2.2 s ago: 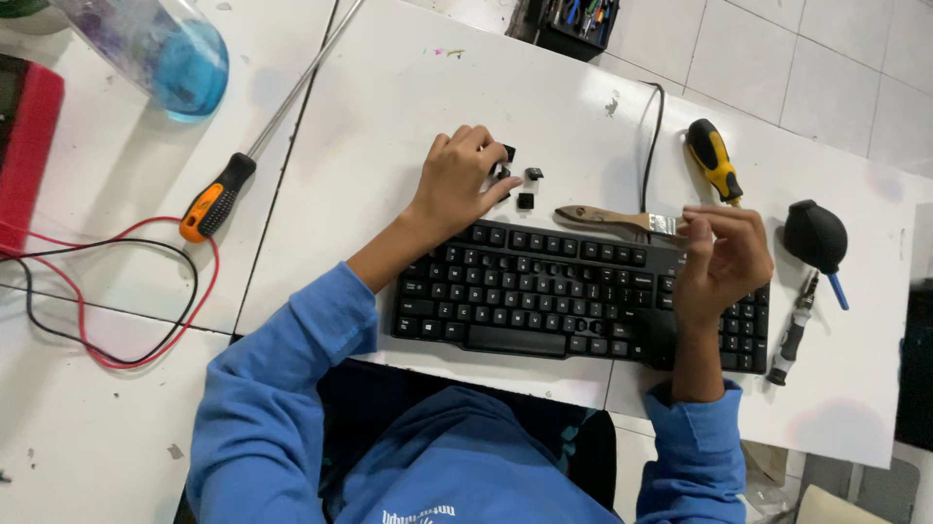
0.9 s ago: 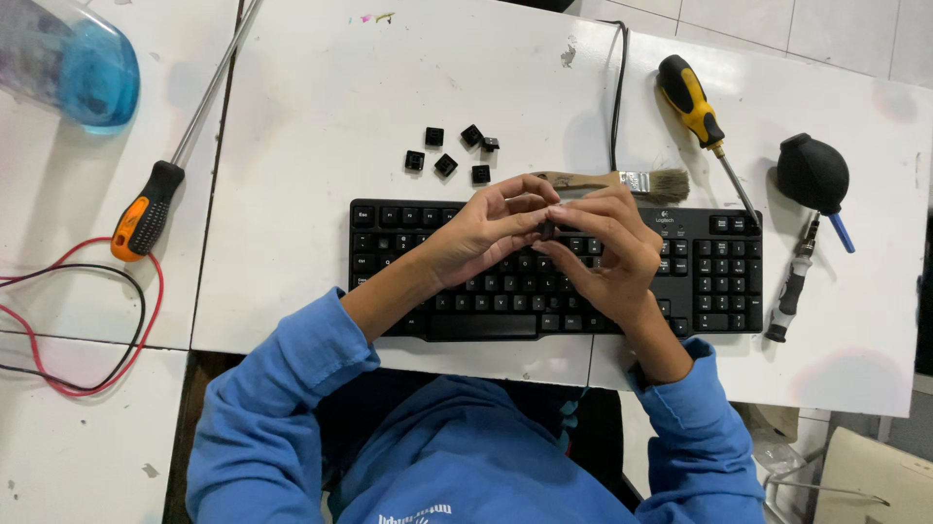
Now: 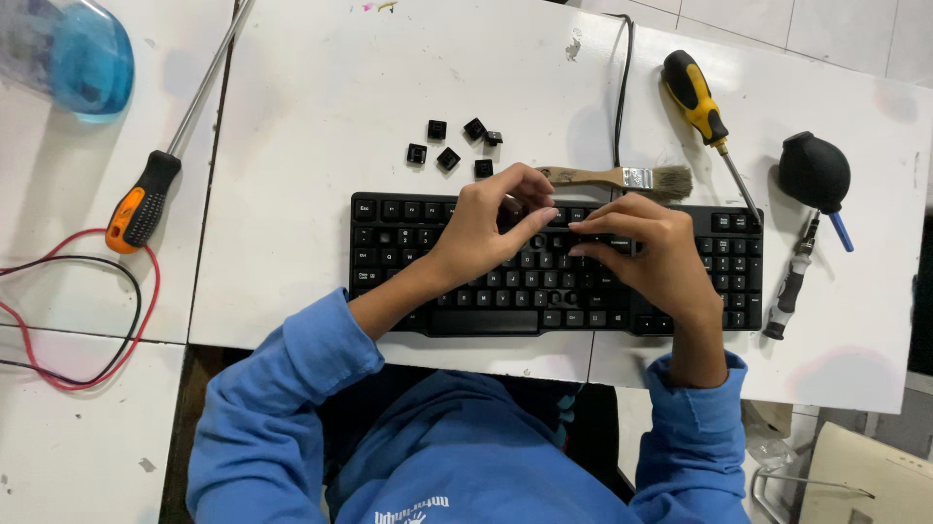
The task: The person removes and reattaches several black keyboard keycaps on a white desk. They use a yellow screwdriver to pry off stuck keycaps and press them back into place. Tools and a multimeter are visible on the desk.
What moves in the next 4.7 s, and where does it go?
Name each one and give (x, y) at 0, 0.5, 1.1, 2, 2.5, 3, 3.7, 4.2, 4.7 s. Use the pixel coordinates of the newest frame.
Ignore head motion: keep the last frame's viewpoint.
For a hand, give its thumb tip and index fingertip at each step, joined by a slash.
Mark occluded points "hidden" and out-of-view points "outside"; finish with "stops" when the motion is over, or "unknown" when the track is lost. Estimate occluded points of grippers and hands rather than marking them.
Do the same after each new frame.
black keycap: (483, 167) (483, 167) (483, 167) (483, 167) (483, 167) (518, 164) (506, 200) (441, 243) (442, 239)
left hand: (556, 212)/(551, 192) (552, 224)/(547, 200) (549, 242)/(548, 242) (564, 286)/(548, 250) (480, 181)/(484, 165) (511, 161)/(532, 150) (510, 182)/(518, 194) (376, 196)/(388, 197) (383, 202)/(391, 195)
right hand: (574, 243)/(576, 228) (560, 248)/(568, 248) (561, 246)/(570, 250) (560, 249)/(568, 264) (573, 239)/(568, 244) (569, 210)/(568, 199) (500, 207)/(504, 185) (448, 245)/(439, 235) (453, 229)/(438, 237)

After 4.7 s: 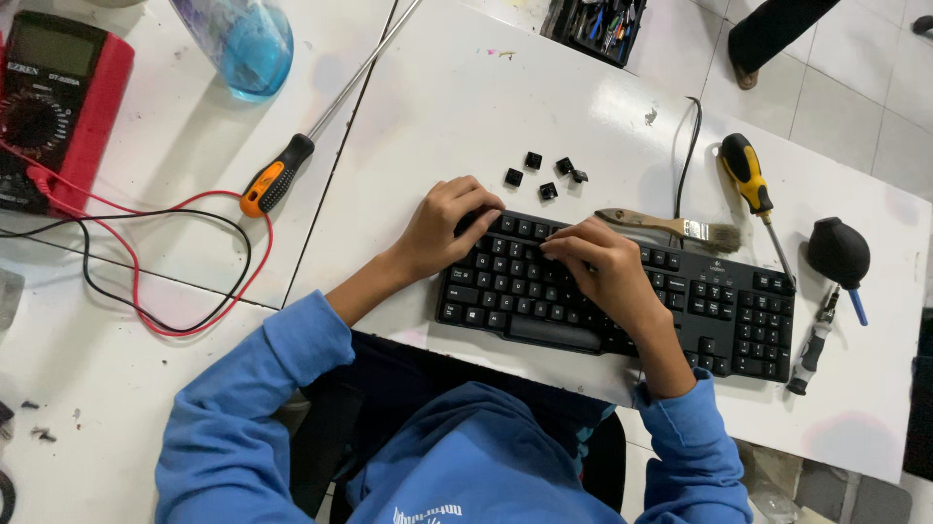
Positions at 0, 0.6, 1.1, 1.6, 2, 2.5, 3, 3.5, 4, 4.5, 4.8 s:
left hand: (498, 213)/(503, 209) (496, 212)/(502, 210) (496, 211)/(502, 209) (496, 212)/(502, 210) (496, 216)/(498, 209) (543, 316)/(552, 261) (543, 294)/(552, 256) (536, 279)/(539, 259) stops
right hand: (554, 246)/(542, 250) (554, 254)/(549, 244) (553, 260)/(549, 252) (551, 260)/(547, 255) (547, 261)/(543, 260) (546, 273)/(546, 269) (555, 261)/(549, 253) stops

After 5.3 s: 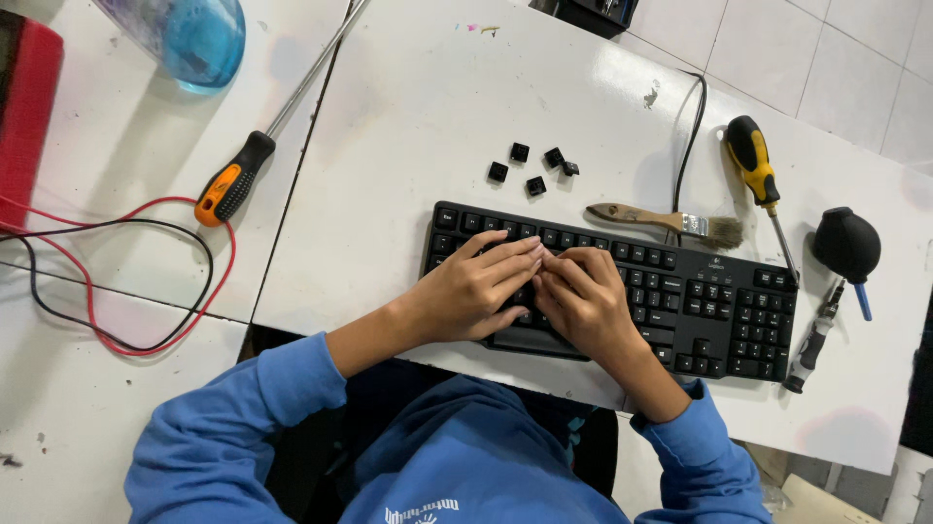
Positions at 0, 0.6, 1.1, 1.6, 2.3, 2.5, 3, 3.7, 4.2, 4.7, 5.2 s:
black keycap: (497, 172) (497, 172) (497, 172) (497, 170) (512, 195) (519, 215) (456, 246) stops
left hand: (527, 309)/(537, 267) (524, 299)/(533, 267) (517, 281)/(522, 263) (502, 181)/(508, 157) (504, 195)/(522, 183) (510, 213)/(524, 198) (452, 190)/(453, 166) (458, 226)/(457, 204) stops
right hand: (537, 273)/(540, 276) (539, 270)/(535, 271) (588, 253)/(581, 252) (589, 252)/(584, 254) (579, 235)/(577, 227) (524, 227)/(522, 207) (464, 256)/(460, 240) (459, 252)/(460, 247) (456, 252)/(461, 251) (460, 242)/(449, 240) (455, 250)/(453, 246)

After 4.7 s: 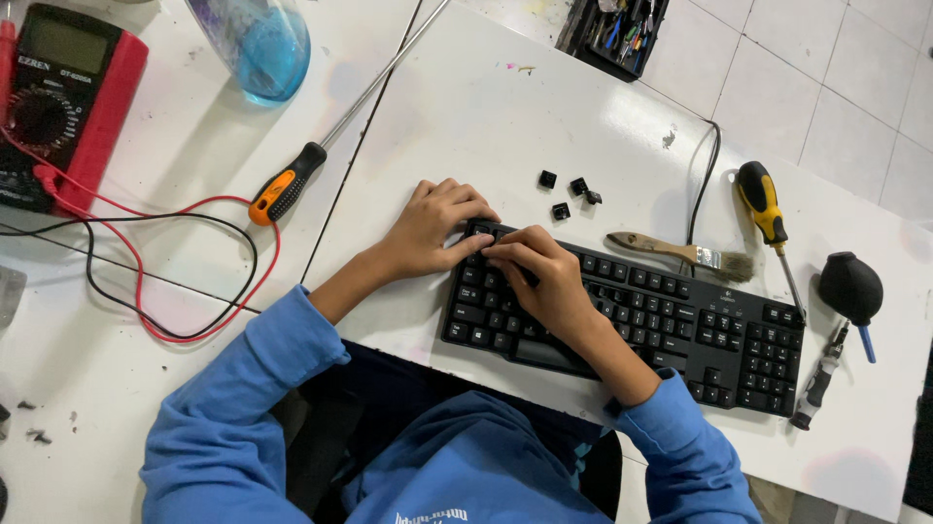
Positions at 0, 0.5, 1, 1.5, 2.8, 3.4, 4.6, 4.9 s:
black keycap: (485, 258) (487, 260) (487, 261) (487, 262) (514, 268) stops
black keycap: (560, 211) (560, 211) (560, 211) (560, 211) (562, 212) (589, 227) (632, 287) (655, 291)
left hand: (494, 242)/(493, 222) (494, 241)/(492, 223) (494, 242)/(493, 222) (494, 245)/(492, 223) (492, 223)/(491, 214) stops
right hand: (495, 256)/(485, 253) (490, 264)/(489, 259) (488, 265)/(491, 262) (489, 265)/(490, 274) (562, 220)/(556, 207) (607, 237)/(598, 224) (630, 299)/(636, 273) (648, 303)/(660, 276)

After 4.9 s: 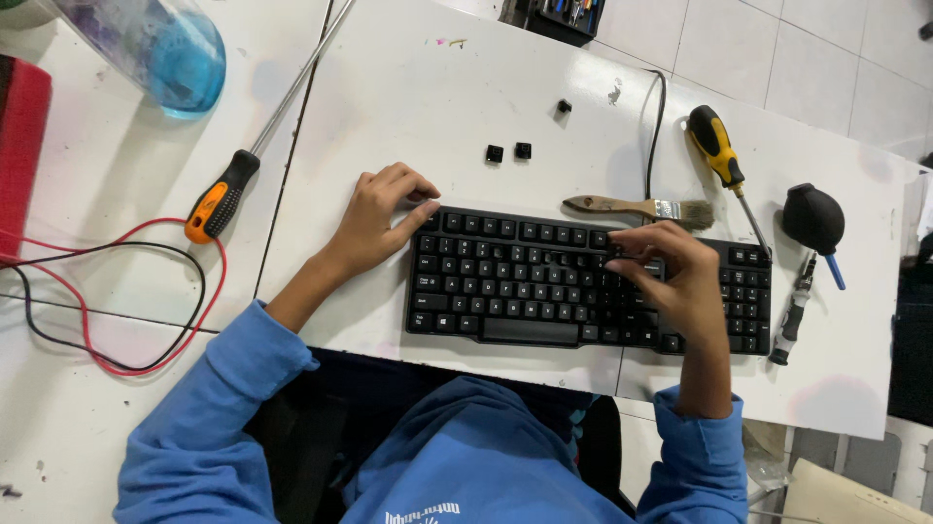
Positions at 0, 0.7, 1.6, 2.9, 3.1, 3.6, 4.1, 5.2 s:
black keycap: (614, 250) (569, 260) stops
right hand: (604, 264)/(611, 235) (578, 268)/(569, 257) (571, 258)/(557, 251) (568, 257)/(563, 250) (567, 258)/(556, 257) (571, 261)/(563, 261) (566, 267)/(563, 266) (565, 265)/(561, 271)

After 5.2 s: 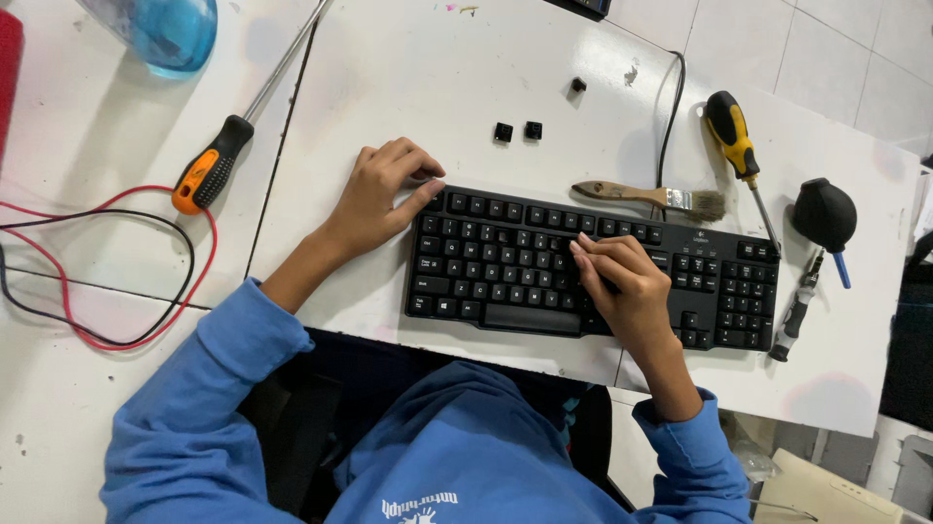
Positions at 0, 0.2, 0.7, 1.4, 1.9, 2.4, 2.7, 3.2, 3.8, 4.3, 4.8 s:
left hand: (442, 185)/(439, 178) (442, 187)/(440, 180) (442, 186)/(440, 178) (441, 186)/(439, 178) (442, 186)/(439, 178) (440, 186)/(438, 178) (441, 186)/(439, 178) (441, 185)/(438, 177) (441, 186)/(439, 178) (568, 330)/(584, 239) (572, 308)/(593, 243)

